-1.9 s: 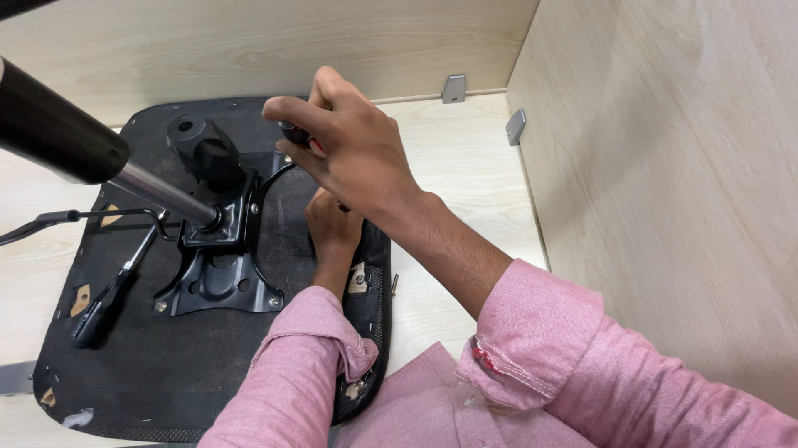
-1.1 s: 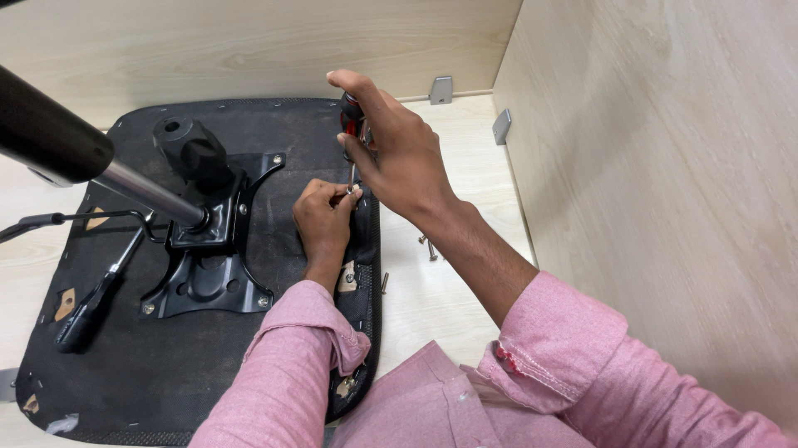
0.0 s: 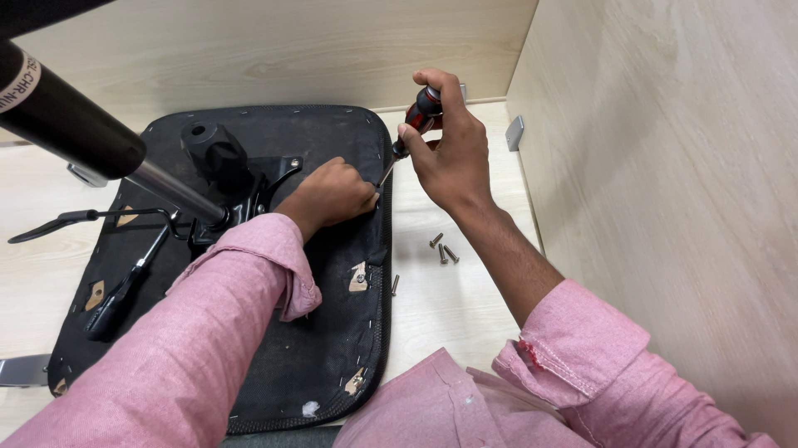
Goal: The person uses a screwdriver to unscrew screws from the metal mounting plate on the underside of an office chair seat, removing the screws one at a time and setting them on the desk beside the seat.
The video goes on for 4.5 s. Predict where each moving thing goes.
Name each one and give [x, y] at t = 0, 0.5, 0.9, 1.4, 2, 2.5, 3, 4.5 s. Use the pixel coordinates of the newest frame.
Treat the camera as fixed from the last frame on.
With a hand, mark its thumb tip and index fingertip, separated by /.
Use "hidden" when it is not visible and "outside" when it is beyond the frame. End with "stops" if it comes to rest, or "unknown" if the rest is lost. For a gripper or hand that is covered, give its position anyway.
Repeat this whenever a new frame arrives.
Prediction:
red and black screwdriver: [415, 122] [423, 127] [423, 133] [436, 146] [441, 161] [442, 164] [441, 161] [426, 183]
left hand: [378, 201]/[357, 201] [375, 191]/[368, 188] [370, 194]/[363, 181] [361, 181]/[357, 175] [356, 181]/[355, 171] [362, 188]/[363, 178] [367, 192]/[373, 181] [377, 190]/[368, 188]
right hand: [403, 127]/[418, 77] [413, 126]/[430, 81] [413, 137]/[428, 94] [427, 146]/[444, 104] [433, 164]/[448, 125] [434, 165]/[447, 128] [434, 165]/[447, 128] [412, 176]/[428, 130]

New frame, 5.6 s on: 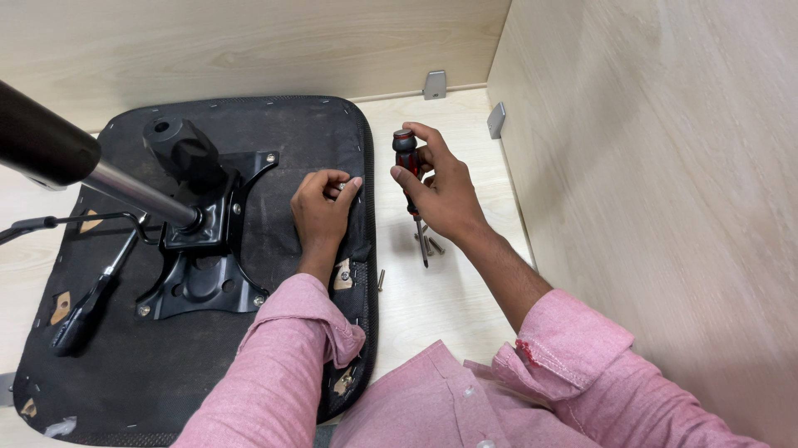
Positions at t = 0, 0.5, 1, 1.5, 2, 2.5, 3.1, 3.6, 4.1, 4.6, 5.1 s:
left hand: [357, 181]/[347, 180] [351, 186]/[341, 180] [351, 186]/[348, 181] [351, 185]/[346, 182] [363, 185]/[339, 198] [350, 188]/[342, 182] [349, 189]/[347, 183] stops

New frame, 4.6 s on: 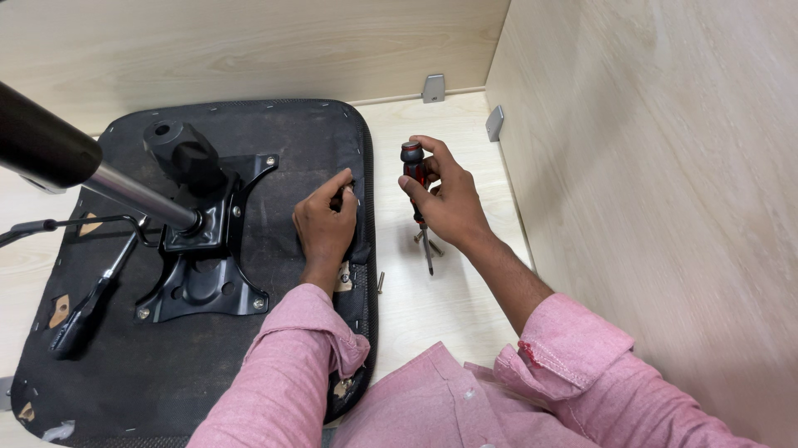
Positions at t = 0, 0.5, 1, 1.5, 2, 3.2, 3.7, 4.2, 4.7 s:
red and black screwdriver: [415, 187] [416, 188] [417, 188] [417, 188] [417, 187] [407, 171] [371, 151] [367, 148] [365, 146]
left hand: [346, 190]/[347, 175] [347, 192]/[345, 180] [345, 191]/[332, 165] [347, 191]/[326, 160] [345, 193]/[327, 158] [343, 197]/[340, 166] [344, 198]/[334, 163] [345, 191]/[339, 168] [346, 190]/[347, 176]
right hand: [403, 181]/[414, 139] [404, 181]/[414, 139] [404, 181]/[414, 138] [405, 183]/[413, 139] [406, 182]/[415, 139] [397, 163]/[411, 114] [369, 149]/[376, 102] [362, 149]/[366, 104] [358, 151]/[355, 103]

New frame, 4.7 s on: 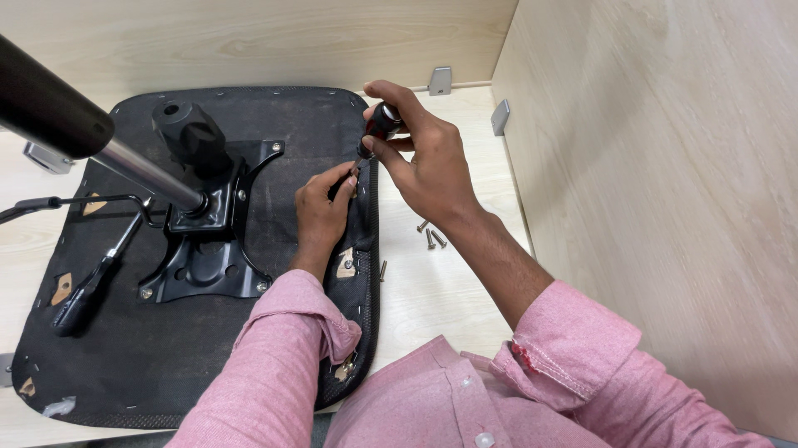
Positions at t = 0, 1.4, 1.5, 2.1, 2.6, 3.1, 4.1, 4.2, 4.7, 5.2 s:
red and black screwdriver: [374, 134] [335, 123] [337, 123] [333, 114] [335, 117] [335, 117] [336, 124] stops
right hand: [366, 139]/[366, 90] [308, 103]/[299, 76] [309, 110]/[306, 83] [336, 87]/[306, 50] [323, 78]/[313, 67] [319, 88]/[323, 77] [305, 113]/[298, 87] [305, 117]/[304, 88] [311, 96]/[313, 81] [325, 92]/[313, 72]

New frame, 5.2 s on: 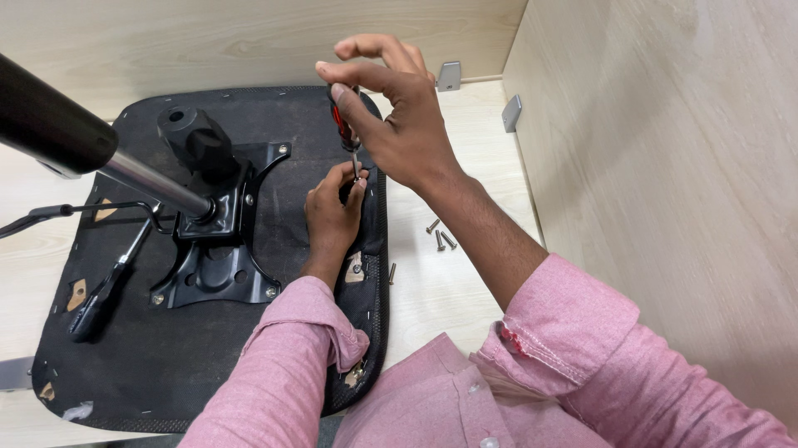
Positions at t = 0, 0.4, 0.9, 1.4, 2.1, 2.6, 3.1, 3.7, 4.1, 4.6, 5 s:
right hand: [331, 93]/[318, 73] [334, 98]/[332, 81] [339, 96]/[333, 79] [332, 103]/[322, 87] [327, 101]/[335, 94] [329, 92]/[330, 84] [339, 97]/[335, 90] [337, 92]/[329, 76] [339, 87]/[319, 68] [336, 82]/[330, 67] [339, 95]/[334, 79]

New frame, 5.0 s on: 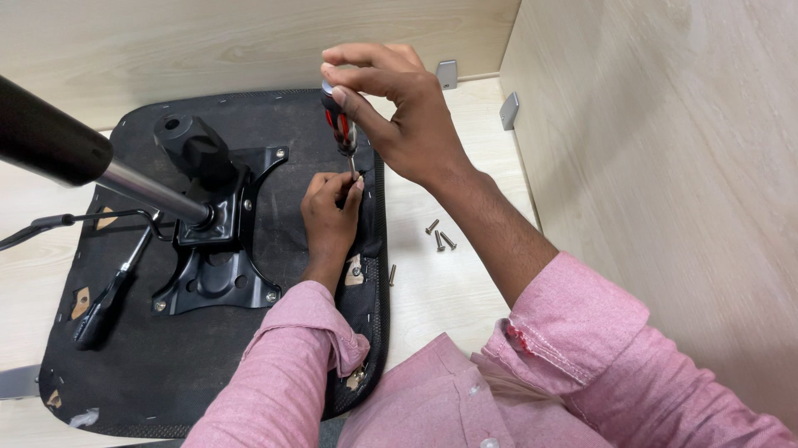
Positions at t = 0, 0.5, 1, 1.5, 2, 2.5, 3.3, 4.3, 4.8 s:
right hand: [332, 99]/[327, 82] [337, 101]/[340, 96] [334, 100]/[329, 88] [316, 107]/[327, 98] [323, 108]/[336, 107] [317, 110]/[329, 104] [323, 103]/[316, 89] [345, 117]/[305, 83] [318, 130]/[306, 89]

